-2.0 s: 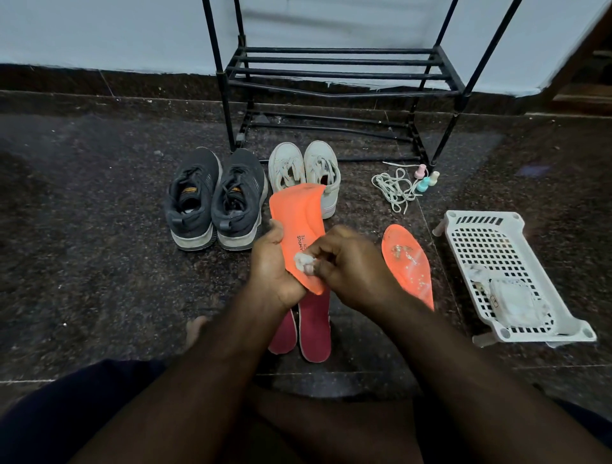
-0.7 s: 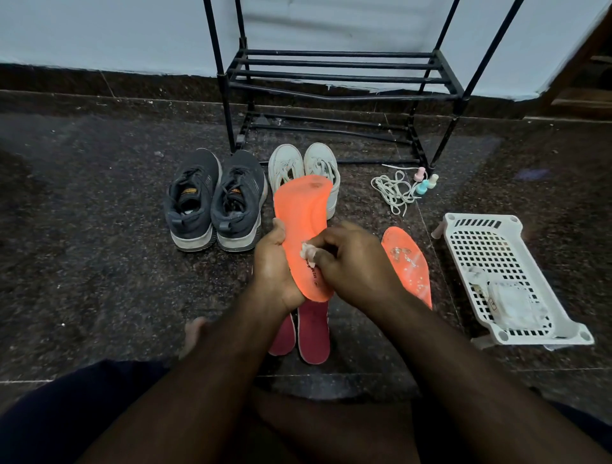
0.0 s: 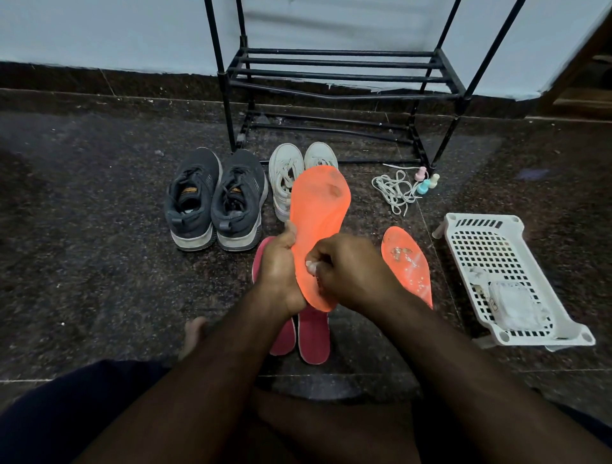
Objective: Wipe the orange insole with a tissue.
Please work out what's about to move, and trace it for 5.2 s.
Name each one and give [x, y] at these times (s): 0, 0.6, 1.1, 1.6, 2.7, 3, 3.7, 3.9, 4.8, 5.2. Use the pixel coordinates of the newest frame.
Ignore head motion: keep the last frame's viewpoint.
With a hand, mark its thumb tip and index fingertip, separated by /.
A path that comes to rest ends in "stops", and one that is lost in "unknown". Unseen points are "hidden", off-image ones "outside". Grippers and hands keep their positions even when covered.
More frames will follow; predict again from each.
orange insole with a dark worn patch: [314, 234] [299, 230] [295, 227] [311, 232] [323, 252] [328, 249] [326, 246] [322, 250] [303, 231] [293, 228]
small crumpled white tissue: [312, 267] [309, 279] [321, 259] [313, 254] [326, 231] [315, 249] [316, 259] [321, 261] [326, 260] [323, 267]
left hand: [291, 223]/[334, 233] [275, 217]/[327, 227] [269, 213]/[317, 215] [291, 220]/[335, 230] [311, 228]/[347, 237] [310, 224]/[350, 234] [307, 226]/[347, 238] [302, 222]/[346, 235] [286, 217]/[306, 213] [275, 216]/[302, 209]
right hand: [314, 263]/[310, 265] [310, 275]/[305, 274] [323, 259]/[317, 256] [314, 255]/[308, 248] [331, 230]/[329, 225] [317, 245]/[318, 239] [315, 257]/[311, 253] [325, 257]/[317, 254] [326, 259]/[321, 258] [322, 263]/[317, 261]

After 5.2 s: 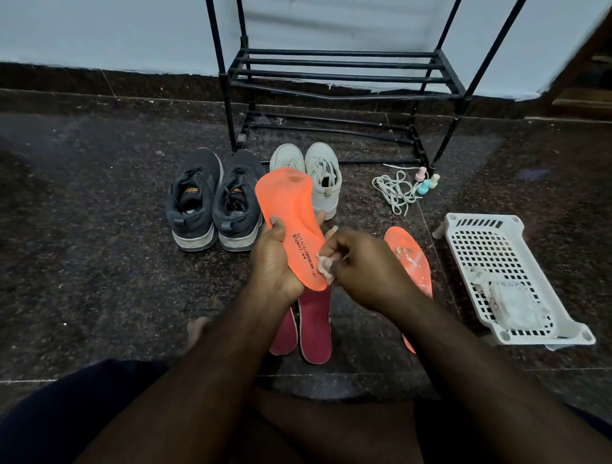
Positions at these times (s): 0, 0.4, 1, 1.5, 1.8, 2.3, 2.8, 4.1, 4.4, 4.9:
orange insole with a dark worn patch: [295, 228] [308, 230] [323, 233] [321, 237] [320, 236] [311, 233] [305, 231] [314, 230] [316, 230] [322, 229]
small crumpled white tissue: [325, 267] [330, 248] [316, 260] [316, 258] [318, 250] [316, 259] [315, 275] [310, 265] [321, 242] [306, 257]
left hand: [277, 216]/[304, 209] [291, 221]/[313, 214] [303, 214]/[348, 227] [300, 216]/[344, 226] [298, 220]/[343, 233] [292, 212]/[343, 226] [283, 208]/[334, 221] [294, 215]/[347, 231] [297, 221]/[343, 228] [300, 223]/[335, 237]
right hand: [325, 262]/[320, 260] [334, 249]/[326, 240] [318, 259]/[306, 255] [318, 260]/[304, 253] [320, 250]/[313, 244] [317, 260]/[308, 248] [318, 277]/[307, 269] [323, 271]/[309, 266] [335, 244]/[327, 242] [310, 259]/[302, 253]

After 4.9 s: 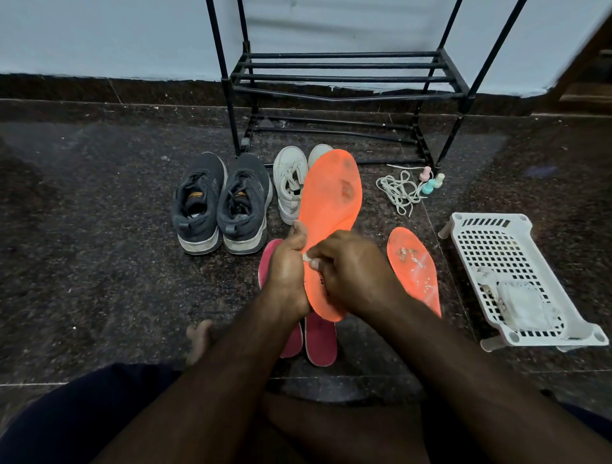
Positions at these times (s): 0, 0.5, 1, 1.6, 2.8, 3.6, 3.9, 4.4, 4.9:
orange insole with a dark worn patch: [325, 232] [324, 236] [332, 239] [331, 241] [310, 224] [283, 217] [315, 232] [322, 260] [328, 273]
small crumpled white tissue: [310, 259] [313, 267] [323, 241] [311, 253] [314, 267] [299, 283] [334, 229] [339, 238] [332, 228]
left hand: [303, 225]/[338, 239] [301, 223]/[338, 237] [312, 225]/[350, 236] [310, 226]/[343, 240] [283, 213]/[334, 216] [257, 206]/[304, 197] [294, 219]/[340, 222] [302, 219]/[341, 222] [314, 233]/[349, 234]
right hand: [313, 262]/[305, 256] [313, 262]/[306, 259] [329, 238]/[323, 238] [309, 249]/[309, 252] [315, 265]/[312, 265] [302, 281]/[294, 282] [336, 225]/[331, 219] [343, 236]/[332, 232] [339, 234]/[332, 228]

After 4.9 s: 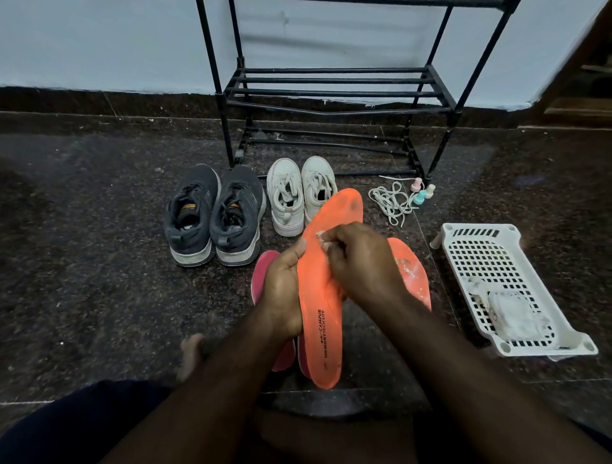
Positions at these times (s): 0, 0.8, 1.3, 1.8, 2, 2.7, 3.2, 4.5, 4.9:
orange insole with a dark worn patch: [320, 285] [321, 293] [320, 304] [320, 304] [319, 303] [315, 307] [317, 307] [320, 289] [317, 286]
small crumpled white tissue: [323, 240] [341, 238] [329, 228] [311, 238] [310, 255] [334, 238] [323, 223] [307, 266] [305, 272]
left hand: [306, 245]/[340, 246] [309, 240]/[341, 237] [304, 236]/[343, 239] [303, 239]/[342, 247] [297, 235]/[337, 246] [314, 218]/[333, 225] [318, 232]/[351, 242] [296, 231]/[334, 244] [294, 232]/[333, 241]
right hand: [331, 246]/[324, 241] [345, 232]/[339, 228] [342, 233]/[335, 226] [319, 244]/[311, 239] [319, 252]/[309, 249] [343, 242]/[330, 236] [341, 232]/[327, 225] [311, 267]/[305, 268] [310, 270]/[305, 272]

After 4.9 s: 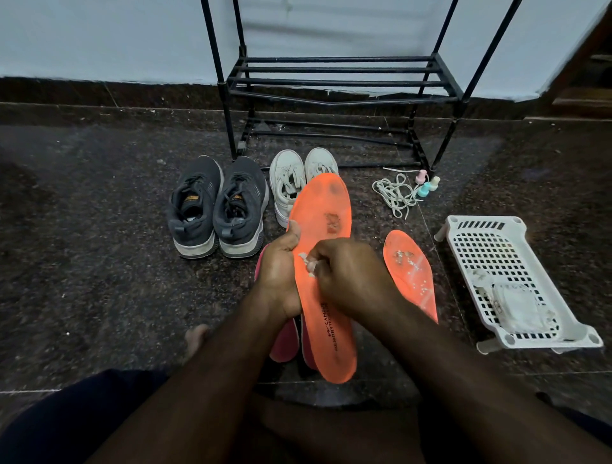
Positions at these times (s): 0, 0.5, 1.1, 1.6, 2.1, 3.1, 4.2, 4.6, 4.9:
orange insole with a dark worn patch: [321, 277] [315, 270] [323, 275] [327, 282] [323, 282] [334, 286] [360, 270] [369, 302] [366, 308]
small crumpled white tissue: [309, 263] [303, 280] [341, 218] [347, 224] [352, 221] [362, 214] [380, 252] [382, 279] hidden
left hand: [298, 223]/[338, 232] [288, 218]/[324, 227] [298, 224]/[337, 230] [311, 212]/[335, 228] [303, 227]/[333, 234] [334, 220]/[350, 226] [310, 233]/[324, 233] [290, 240]/[293, 233] [296, 245]/[300, 238]
right hand: [314, 261]/[309, 263] [304, 279]/[301, 282] [350, 223]/[343, 210] [353, 224]/[345, 216] [363, 228]/[350, 221] [354, 221]/[364, 209] [375, 254]/[383, 253] [382, 280]/[392, 278] [372, 287]/[383, 290]

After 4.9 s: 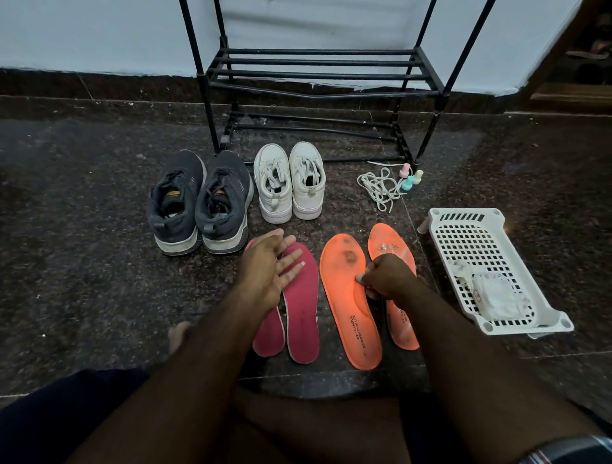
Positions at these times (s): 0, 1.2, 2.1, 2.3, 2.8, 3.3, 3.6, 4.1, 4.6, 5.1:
orange insole with white smears: [397, 289] [399, 279] [313, 269] [320, 274] [295, 298] [303, 310] [304, 307] stops
small crumpled white tissue: hidden hidden [351, 222] [357, 211] [329, 247] [324, 225] [331, 216] [309, 238] [304, 242] [310, 231]
left hand: [280, 239]/[284, 233] [294, 245]/[300, 239] [274, 222]/[322, 228] [280, 223]/[334, 231] [272, 218]/[327, 226] [296, 234]/[338, 246] [301, 236]/[343, 251] [292, 229]/[333, 237] [286, 228]/[330, 236] [291, 230]/[335, 238]
right hand: [356, 280]/[367, 282] [380, 278]/[417, 271] [352, 227]/[343, 214] [354, 212]/[348, 199] [329, 249]/[324, 237] [334, 221]/[322, 214] [338, 211]/[328, 205] [315, 237]/[305, 233] [313, 239]/[306, 236] [313, 228]/[308, 224]

